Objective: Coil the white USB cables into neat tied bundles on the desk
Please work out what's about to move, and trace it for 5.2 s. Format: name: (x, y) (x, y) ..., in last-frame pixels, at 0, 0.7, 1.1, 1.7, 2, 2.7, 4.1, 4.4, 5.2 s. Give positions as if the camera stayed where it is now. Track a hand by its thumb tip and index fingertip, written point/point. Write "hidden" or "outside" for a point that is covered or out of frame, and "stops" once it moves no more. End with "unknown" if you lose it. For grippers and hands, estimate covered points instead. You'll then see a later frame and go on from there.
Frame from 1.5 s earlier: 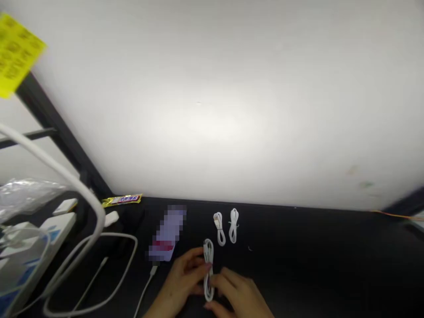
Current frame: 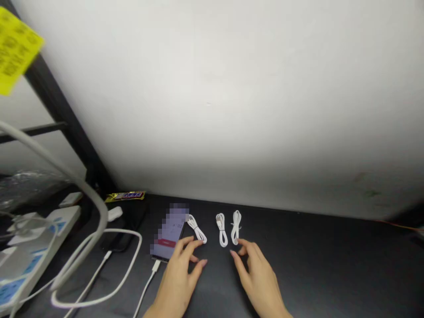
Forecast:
white USB cable: (196, 229) (206, 229) stops
white USB cable: (236, 227) (232, 241) (226, 254) (214, 266) (217, 271) (220, 275) (220, 279) (218, 278) (217, 273)
white twist tie: (236, 226) (232, 239) (227, 251) (219, 261) (223, 269) (224, 278) (223, 280) (222, 277) (221, 273)
left hand: (203, 258)/(205, 243) (202, 259)/(209, 241) (215, 261)/(216, 251) (218, 264)/(217, 250) (220, 272)/(222, 254) (223, 279)/(226, 260) (225, 283)/(228, 270) (222, 278)/(226, 267) (220, 280)/(221, 257)
right hand: (236, 252)/(237, 243) (235, 256)/(237, 262) (226, 273)/(225, 281) (226, 258)/(222, 275) (225, 260)/(225, 280) (227, 278)/(224, 275) (224, 276)/(223, 281) (224, 272)/(229, 285) (224, 275)/(225, 282)

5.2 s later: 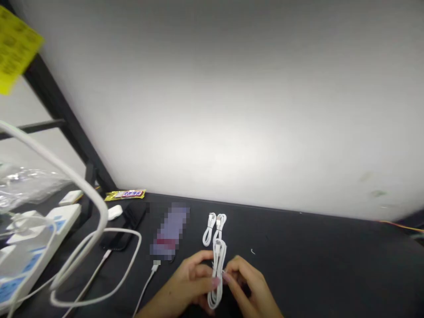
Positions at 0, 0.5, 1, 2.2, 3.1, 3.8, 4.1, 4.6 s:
white USB cable: (217, 274) (223, 281) (228, 287) (219, 272) (218, 276) stops
white twist tie: (222, 273) (228, 287) (226, 256) (233, 243) stops
left hand: (220, 281)/(221, 257) (223, 301)/(227, 265) outside/(233, 285) (221, 277)/(231, 263) (215, 276)/(222, 271) (218, 282)/(221, 279) (214, 284)/(216, 287) (215, 282)/(220, 264)
right hand: (225, 275)/(225, 282) (225, 273)/(229, 282) (236, 267)/(233, 273) (221, 270)/(223, 277) (219, 277)/(220, 275) (223, 284)/(218, 286) (221, 288)/(217, 289) (222, 288)/(215, 287)

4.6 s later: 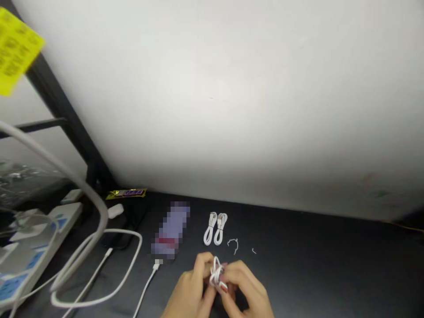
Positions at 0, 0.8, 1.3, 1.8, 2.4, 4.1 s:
white USB cable: (217, 275) (216, 280) (228, 265) (229, 283) (219, 287) (228, 286)
left hand: (217, 282)/(221, 264) (208, 265)/(215, 261) (179, 236)/(182, 230) (189, 246)/(193, 247) (216, 270)/(220, 259) (230, 306)/(232, 316)
right hand: (223, 287)/(217, 287) (223, 272)/(223, 272) (276, 240)/(275, 249) (267, 268)/(276, 281) (219, 278)/(213, 279) (224, 272)/(222, 277)

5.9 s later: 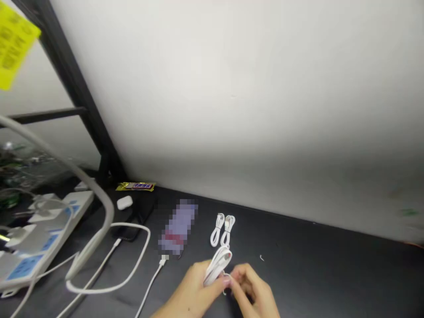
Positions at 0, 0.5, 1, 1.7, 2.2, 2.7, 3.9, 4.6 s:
white USB cable: (217, 267) (213, 261) (221, 274) (222, 277) (226, 269) (221, 270) (227, 282) (222, 290)
left hand: (231, 278)/(227, 285) (219, 270)/(215, 280) (235, 304)/(230, 278) (221, 257)/(231, 294) (222, 260)/(232, 271) (214, 252)/(235, 280) (223, 268)/(238, 269) (226, 276)/(234, 286)
right hand: (228, 275)/(229, 285) (231, 282)/(229, 291) (231, 273)/(230, 280) (228, 278)/(224, 289) (229, 278)/(221, 281) (229, 279)/(225, 289) (228, 282)/(220, 270) (233, 293)/(235, 313)

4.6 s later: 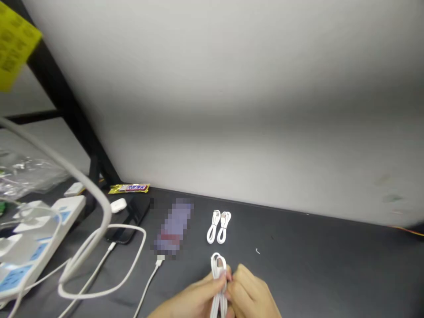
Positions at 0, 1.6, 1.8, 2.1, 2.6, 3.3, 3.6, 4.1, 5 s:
white USB cable: (219, 285) (226, 283) (226, 284) (227, 283) (220, 287) (221, 280) (224, 289) (227, 286) (220, 269)
left hand: (223, 272)/(231, 281) (233, 298)/(232, 281) (232, 296)/(230, 275) (234, 304)/(233, 277) (230, 311)/(221, 285) (233, 297)/(227, 287) (220, 280)/(229, 284) (222, 291)/(236, 294) (227, 272)/(224, 259)
right hand: (229, 288)/(232, 307) (235, 285)/(233, 297) (236, 285)/(231, 296) (236, 286)/(234, 296) (227, 297)/(232, 310) (236, 286)/(234, 300) (230, 280)/(230, 296) unknown

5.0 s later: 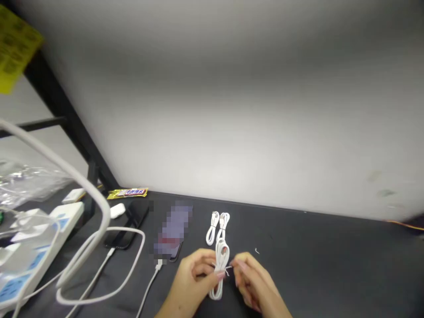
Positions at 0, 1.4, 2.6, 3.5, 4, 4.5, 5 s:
white USB cable: (223, 227) (223, 227) (223, 227) (223, 227) (230, 245) (214, 257) (221, 266)
white USB cable: (219, 270) (232, 285) (221, 277) (248, 232) stops
white twist tie: (229, 268) hidden hidden (251, 233) stops
left hand: (226, 273)/(223, 261) (228, 286)/(232, 280) (222, 278)/(221, 259) (221, 270)/(220, 264) (220, 266)/(219, 264) (218, 257)/(221, 258) (226, 268)/(226, 271)
right hand: (237, 262)/(231, 272) (233, 270)/(234, 295) (218, 304)/(217, 307) (234, 255)/(230, 237) (231, 260)/(228, 265) (218, 281)/(222, 275) (227, 269)/(228, 275)

